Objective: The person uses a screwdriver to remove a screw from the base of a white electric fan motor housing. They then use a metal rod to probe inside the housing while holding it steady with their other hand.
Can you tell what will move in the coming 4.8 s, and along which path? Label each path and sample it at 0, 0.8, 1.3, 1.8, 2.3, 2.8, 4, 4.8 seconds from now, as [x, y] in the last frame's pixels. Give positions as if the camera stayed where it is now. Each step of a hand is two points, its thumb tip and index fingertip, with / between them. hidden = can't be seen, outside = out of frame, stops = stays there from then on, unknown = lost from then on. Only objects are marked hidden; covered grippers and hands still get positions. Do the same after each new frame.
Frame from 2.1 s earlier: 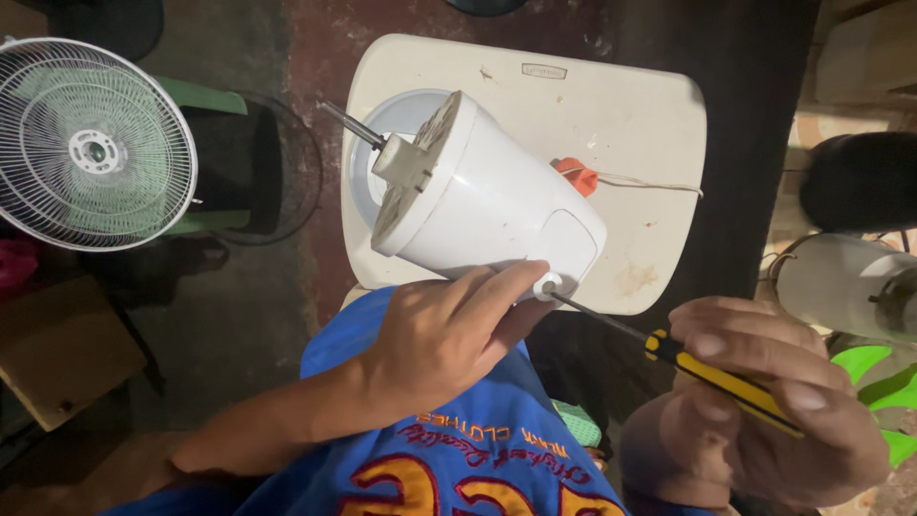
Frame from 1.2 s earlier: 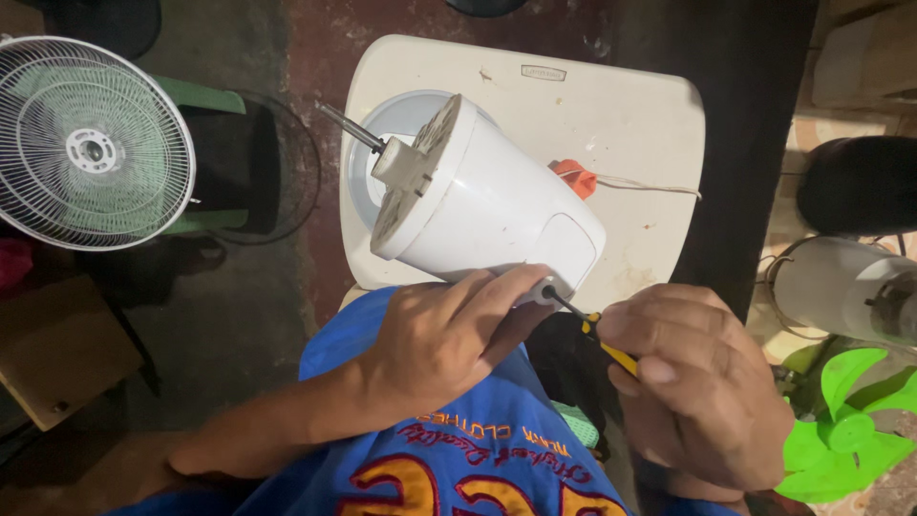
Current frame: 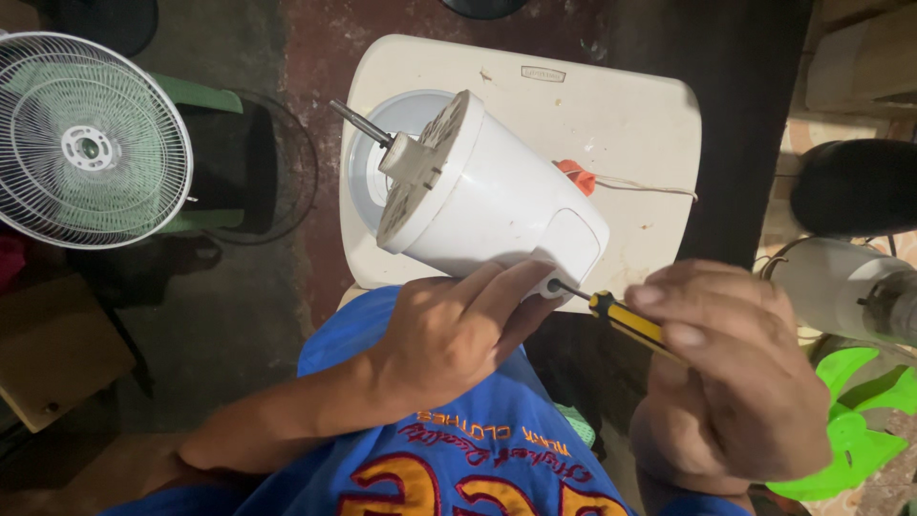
yellow and black screwdriver: [616, 314] [615, 320] [610, 319] [607, 311] [607, 322] [602, 330] [606, 339] [593, 328]
white fan motor housing: [493, 198] [490, 200] [489, 202] [485, 203] [488, 205] [489, 208] [480, 207] [471, 201]
left hand: [544, 300]/[536, 260] [541, 303]/[535, 261] [540, 306]/[537, 259] [543, 307]/[535, 265] [547, 304]/[539, 264] [553, 309]/[542, 269] [549, 308]/[576, 292] [550, 308]/[606, 265]
right hand: [617, 338]/[663, 323] [640, 338]/[680, 328] [651, 334]/[690, 328] [635, 347]/[658, 331] [618, 348]/[655, 315] [603, 353]/[635, 333] [570, 406]/[663, 341] [652, 401]/[638, 356]

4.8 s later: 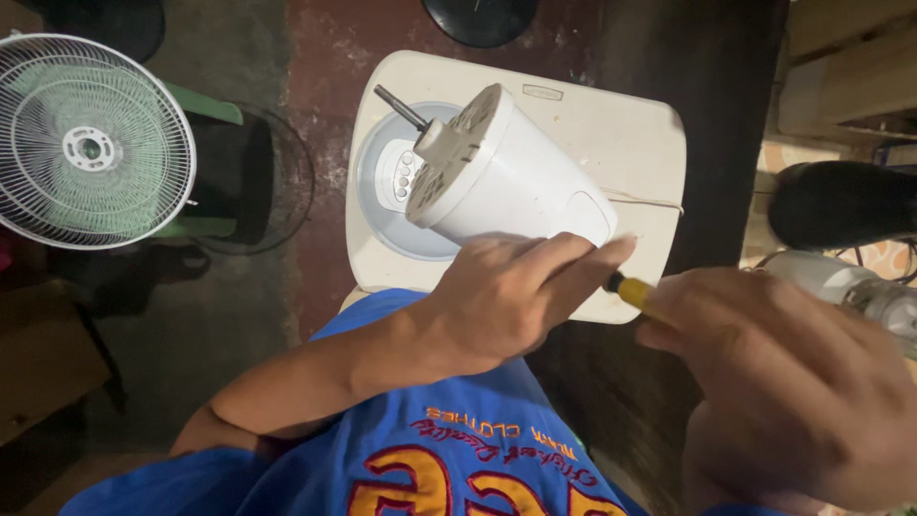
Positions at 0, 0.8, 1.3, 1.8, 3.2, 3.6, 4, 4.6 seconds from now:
yellow and black screwdriver: [625, 287] [615, 289] [636, 279] [608, 281] [610, 285] [618, 268] [618, 281] [641, 241]
white fan motor housing: [510, 181] [512, 184] [512, 180] [511, 180] [518, 183] [516, 178] [519, 180] [564, 194]
left hand: [578, 280]/[633, 234] [569, 285]/[596, 276] [584, 294]/[589, 275] [591, 280]/[586, 259] [572, 285]/[597, 262] [576, 282]/[590, 265] [565, 293]/[581, 274] [571, 282]/[602, 227]
right hand: [679, 352]/[670, 304] [659, 357]/[628, 308] [669, 344]/[634, 295] [635, 321]/[624, 298] [632, 328]/[615, 300] [633, 291]/[644, 278] [642, 300]/[637, 299] [651, 212]/[662, 196]

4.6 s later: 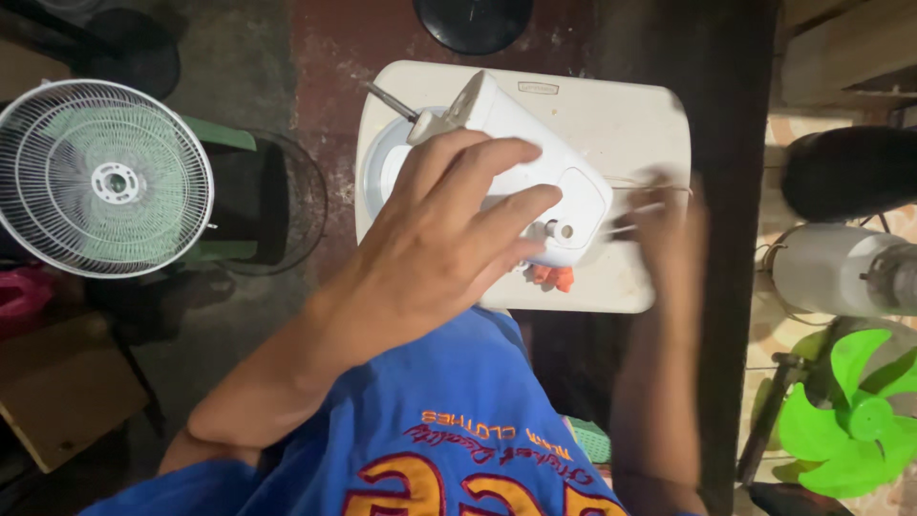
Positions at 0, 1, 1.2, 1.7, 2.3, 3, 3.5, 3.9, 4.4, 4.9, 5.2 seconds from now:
white fan motor housing: [516, 169] [515, 154] [520, 163] [502, 166] [489, 159] [491, 172] [484, 163] [484, 166] [484, 170] [496, 180] [498, 178]
small white plastic knob: [552, 228] [552, 228] [552, 228] [550, 241] [551, 234] hidden hidden hidden hidden [564, 242] [573, 239]
left hand: [534, 256]/[553, 196] [540, 254]/[565, 178] [538, 268]/[565, 152] [512, 252]/[561, 154] [524, 256]/[558, 154] [524, 219]/[555, 160] [514, 249]/[547, 162] [533, 205]/[550, 163] [519, 221]/[536, 157] [518, 240]/[555, 198] [524, 217]/[549, 218]
right hand: [633, 193]/[643, 177] [507, 191]/[515, 185] [556, 187]/[562, 184] [516, 253]/[541, 227] [531, 254]/[540, 230] [535, 225]/[526, 257] [569, 199]/[547, 242] [573, 193]/[557, 241] [589, 195]/[565, 238] [565, 252]/[572, 227] [587, 256]/[586, 226]

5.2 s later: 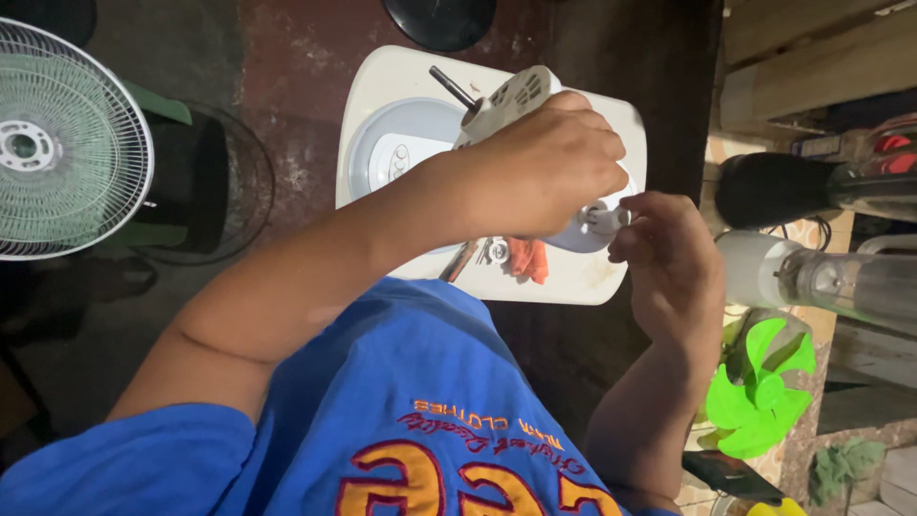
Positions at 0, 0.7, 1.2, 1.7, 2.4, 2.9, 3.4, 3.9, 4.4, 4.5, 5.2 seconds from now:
yellow and black screwdriver: hidden hidden hidden hidden hidden hidden [541, 213] [616, 267] [653, 271] [652, 273] [649, 257]
white fan motor housing: [552, 158] [550, 159] [584, 162] [629, 172] [625, 170] [614, 171] [616, 171] [616, 171] [618, 169] [615, 166] [613, 160]
small white plastic knob: [610, 219] hidden hidden hidden hidden hidden hidden hidden [633, 214] [630, 213] [624, 209]
left hand: [574, 195]/[597, 197] [593, 210]/[602, 190] [611, 214]/[635, 187] [630, 218]/[661, 196] [624, 217]/[658, 196] [602, 213]/[651, 205] [622, 211]/[648, 195] [618, 211]/[649, 190] [615, 209]/[647, 196] [611, 211]/[645, 195] [604, 203]/[640, 194]
right hand: [625, 235]/[630, 207] [640, 213]/[638, 207] [617, 229]/[609, 219] [512, 223]/[506, 214] [510, 206]/[515, 186] [511, 202]/[521, 184] [531, 217]/[546, 199] [625, 258]/[628, 254] [664, 280]/[672, 283] [665, 280]/[671, 281] [672, 262]/[667, 264]

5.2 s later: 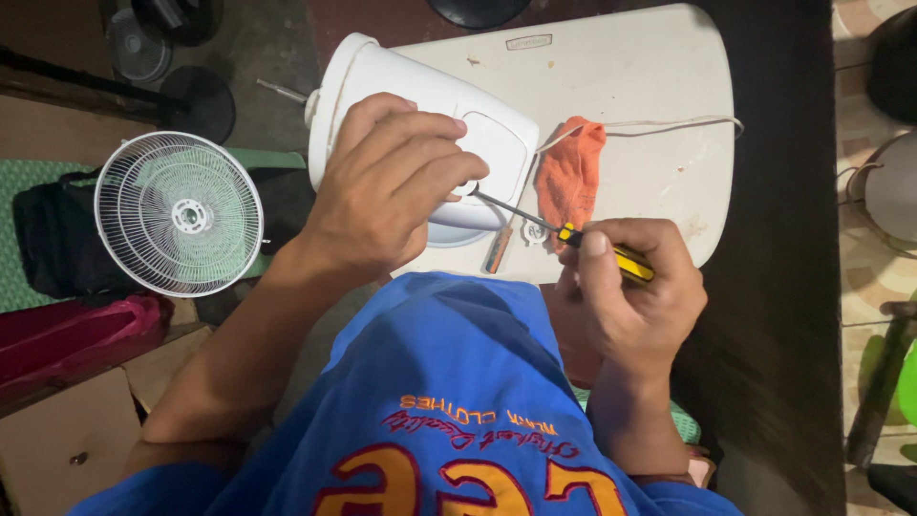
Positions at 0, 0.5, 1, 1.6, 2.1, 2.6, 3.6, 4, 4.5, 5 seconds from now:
yellow and black screwdriver: [566, 234] [560, 236] [554, 251] [568, 250] [547, 234] [548, 231] [592, 204] [508, 183] [504, 241] [503, 248]
small white plastic knob: [466, 188] [462, 192] [457, 193] [463, 189] [447, 191] [456, 196] [464, 200] [476, 204] hidden hidden
left hand: [445, 185]/[472, 165] [451, 183]/[468, 169] [436, 181]/[465, 170] [470, 221]/[478, 159] [462, 207]/[456, 167] [462, 204]/[465, 173] [459, 200]/[476, 177] [465, 205]/[482, 176] [482, 207]/[488, 178] [485, 210]/[496, 176]
right hand: [597, 234]/[597, 238] [573, 244]/[580, 242] [564, 261]/[561, 254] [550, 267]/[549, 232] [512, 271]/[507, 227] [511, 282]/[506, 236] [526, 271]/[523, 244] [530, 237]/[539, 237] [639, 281]/[624, 214] [497, 250]/[508, 228]

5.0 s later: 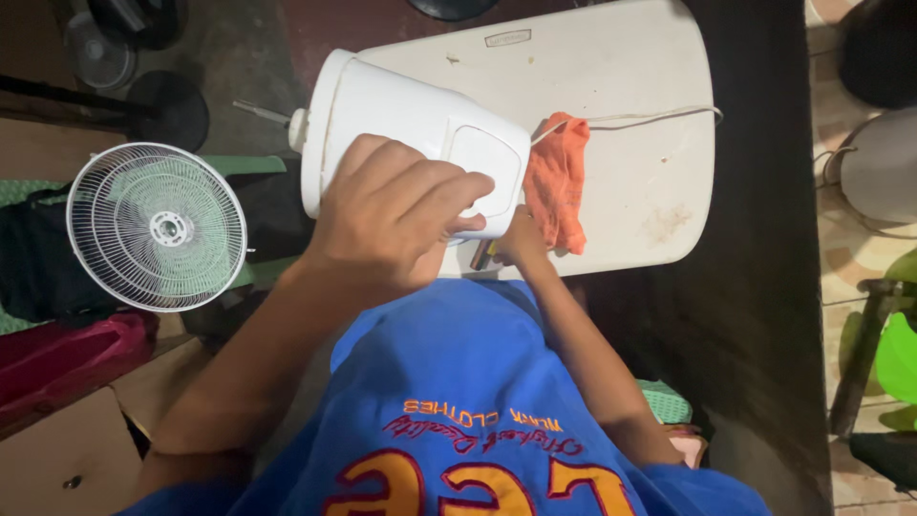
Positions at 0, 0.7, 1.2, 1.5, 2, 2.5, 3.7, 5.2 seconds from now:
yellow and black screwdriver: [496, 247] [512, 231] stops
white fan motor housing: [417, 143] [411, 145] [403, 149] [425, 160] [424, 146] [431, 138] [429, 146] [416, 137]
long metal rod with brown handle: [483, 248] [483, 248] [449, 279] [509, 274] [578, 307] [612, 238] [660, 215] [627, 201]
small white plastic knob: hidden hidden hidden hidden hidden [479, 209] [460, 206] [449, 196]
left hand: [474, 221]/[483, 187] [447, 216]/[469, 188] [471, 226]/[478, 184] [463, 222]/[491, 191] [469, 218]/[490, 194] [483, 239]/[494, 183] [473, 211]/[462, 188] [453, 183]/[441, 182]
right hand: [490, 246]/[499, 223] [482, 247]/[483, 258] [488, 239]/[507, 218] [591, 285]/[602, 253] [666, 379]/[657, 309] [704, 325]/[673, 263] [677, 287]/[649, 243] [648, 282]/[625, 243]

